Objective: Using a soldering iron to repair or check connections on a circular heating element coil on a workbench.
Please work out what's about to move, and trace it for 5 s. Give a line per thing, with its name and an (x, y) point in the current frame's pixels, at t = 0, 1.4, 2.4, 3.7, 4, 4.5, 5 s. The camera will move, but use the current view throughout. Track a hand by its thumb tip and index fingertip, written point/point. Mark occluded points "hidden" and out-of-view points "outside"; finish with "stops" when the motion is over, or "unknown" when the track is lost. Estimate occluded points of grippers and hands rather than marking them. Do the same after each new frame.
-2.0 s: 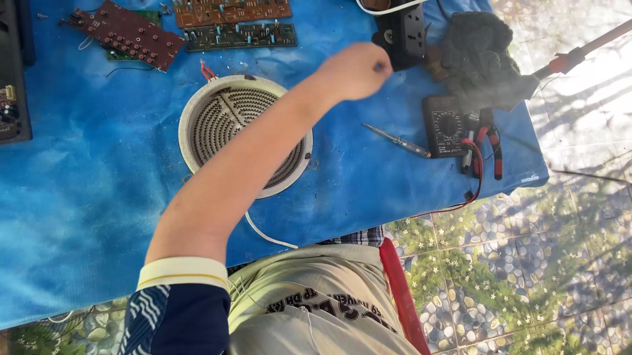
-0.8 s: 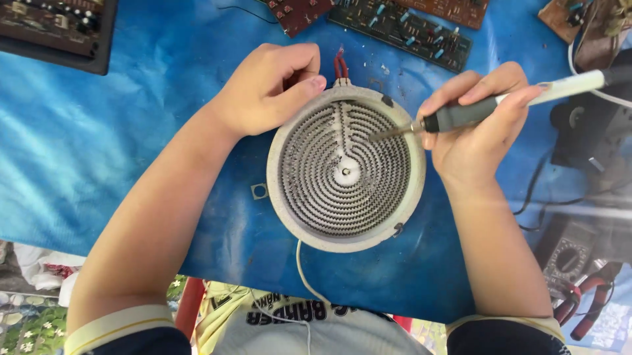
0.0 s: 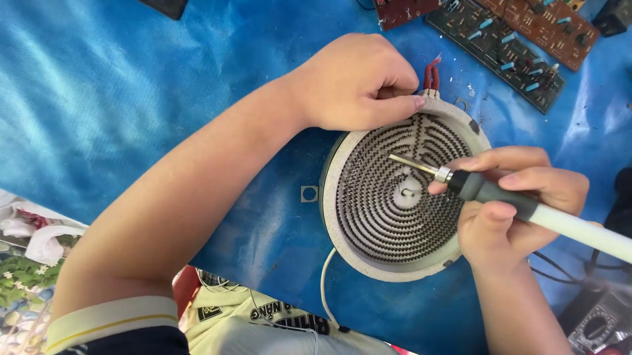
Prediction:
soldering iron with gray grip and white handle: (528, 209) (465, 244) (471, 257) (486, 253) (493, 249) (492, 249) (498, 240)
right hand: (498, 210)/(514, 179) (428, 249)/(448, 219) (450, 277)/(461, 236) (454, 239)/(465, 240) (457, 234)/(469, 239) (459, 233)/(469, 240) (460, 223)/(471, 231)

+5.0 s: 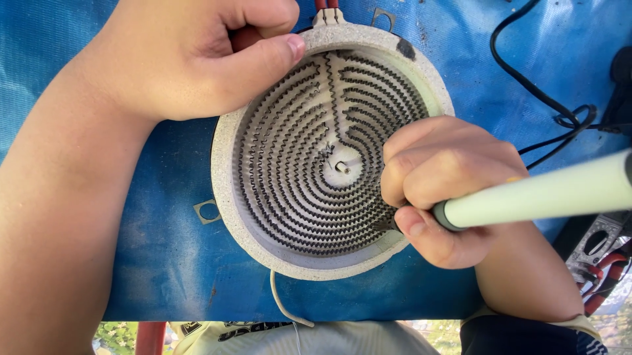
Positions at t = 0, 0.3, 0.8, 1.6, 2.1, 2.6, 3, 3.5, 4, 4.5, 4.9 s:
soldering iron with gray grip and white handle: (454, 213) (461, 200) (494, 155) (560, 82) (608, 62) outside (619, 93) (614, 87) (595, 81) (580, 134) (588, 185)
left hand: (296, 42)/(222, 61) (295, 42)/(219, 58) (288, 41)/(218, 59) (293, 42)/(210, 51) (294, 39)/(212, 48) (287, 44)/(206, 51) (287, 42)/(207, 51) (289, 44)/(208, 55) (295, 44)/(220, 61) outside/(247, 50) (298, 37)/(294, 40)
right hand: (399, 203)/(417, 208) (405, 194)/(427, 200) (433, 151)/(463, 156) (506, 74)/(540, 86) (564, 52)/(590, 50) (604, 43)/(619, 51) (584, 61)/(604, 80) (558, 70)/(596, 86) outside/(598, 21) (502, 125)/(535, 79) (543, 163)/(576, 137)

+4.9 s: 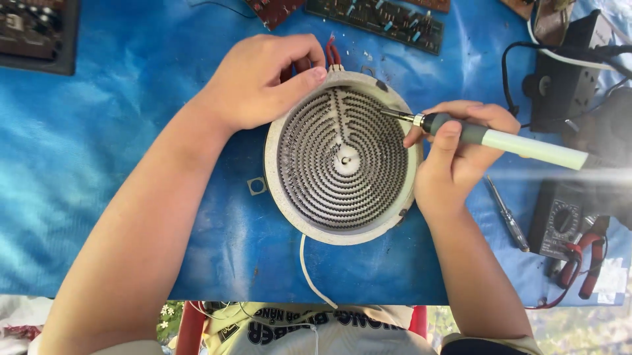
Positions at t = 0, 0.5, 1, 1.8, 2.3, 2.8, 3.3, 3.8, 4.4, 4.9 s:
soldering iron with gray grip and white handle: (480, 135) (468, 142) (449, 148) (481, 152) (487, 166) (489, 174) (479, 176) (463, 203) (438, 226) (441, 225)
right hand: (454, 124)/(471, 113) (436, 135)/(460, 118) (417, 142)/(433, 130) (452, 131)/(471, 134) (466, 141)/(483, 149) (470, 151)/(487, 157) (458, 158)/(469, 162) (436, 184)/(453, 188) (410, 217)/(425, 211) (413, 217)/(429, 212)

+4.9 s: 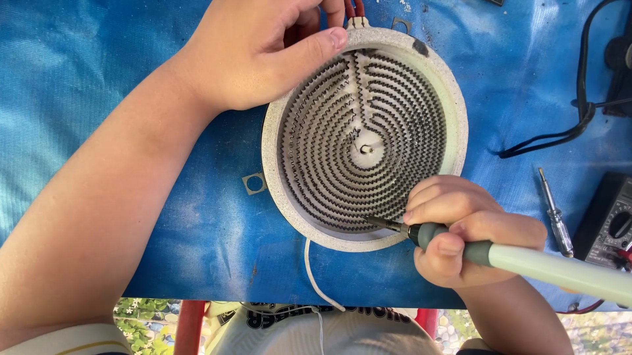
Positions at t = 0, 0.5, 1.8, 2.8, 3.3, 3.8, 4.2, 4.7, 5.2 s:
soldering iron with gray grip and white handle: (486, 253) (501, 238) (477, 274) (430, 265) (432, 268) (457, 272) (415, 263) (412, 273) (446, 276)
right hand: (450, 242)/(468, 229) (470, 217)/(489, 214) (436, 258)/(471, 248) (382, 269)/(412, 244) (385, 267)/(408, 246) (408, 272)/(439, 244) (372, 251)/(388, 235) (371, 265)/(384, 246) (402, 276)/(425, 248)

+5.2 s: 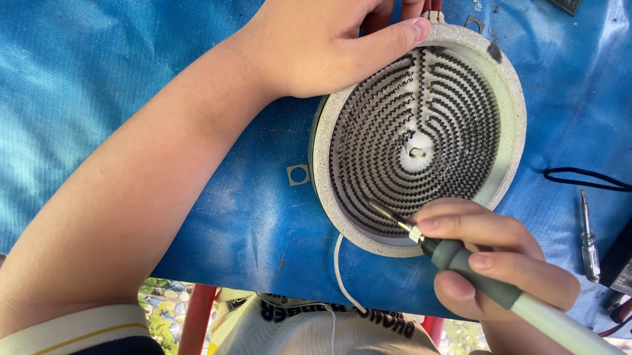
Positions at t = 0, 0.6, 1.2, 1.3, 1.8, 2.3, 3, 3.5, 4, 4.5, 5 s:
soldering iron with gray grip and white handle: (510, 296) (446, 267) (461, 304) (464, 307) (589, 205) (540, 135) (548, 115) (610, 75) (578, 137) (535, 139) (552, 124)
left hand: (422, 31)/(414, 32) (420, 27)/(409, 30) (420, 30)/(410, 32) (421, 32)/(410, 32) (409, 9)/(411, 19) outside/(406, 16) (412, 3)/(406, 20) stops
right hand: (456, 289)/(487, 264) (404, 245)/(416, 234) (418, 291)/(424, 269) (423, 298)/(429, 274) (545, 217)/(554, 171) (479, 154)/(502, 99) (489, 129)/(516, 80) (568, 63)/(574, 42) (522, 142)/(549, 101) (473, 153)/(492, 95) (490, 135)/(520, 86)

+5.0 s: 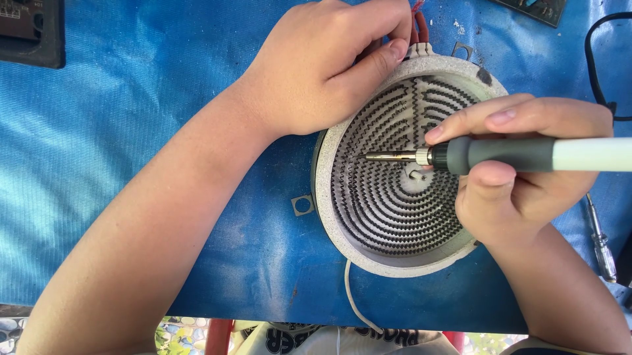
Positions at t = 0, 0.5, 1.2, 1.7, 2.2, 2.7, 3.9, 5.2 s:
soldering iron with gray grip and white handle: (543, 155) (528, 161) (578, 120) (592, 112) (546, 161) (528, 183) (522, 203) (521, 223)
right hand: (485, 170)/(509, 116) (471, 180)/(492, 123) (537, 127)/(542, 90) (553, 102)/(554, 83) (497, 174)/(513, 125) (483, 202)/(480, 155) (471, 219)/(473, 181) (466, 240)/(474, 200)

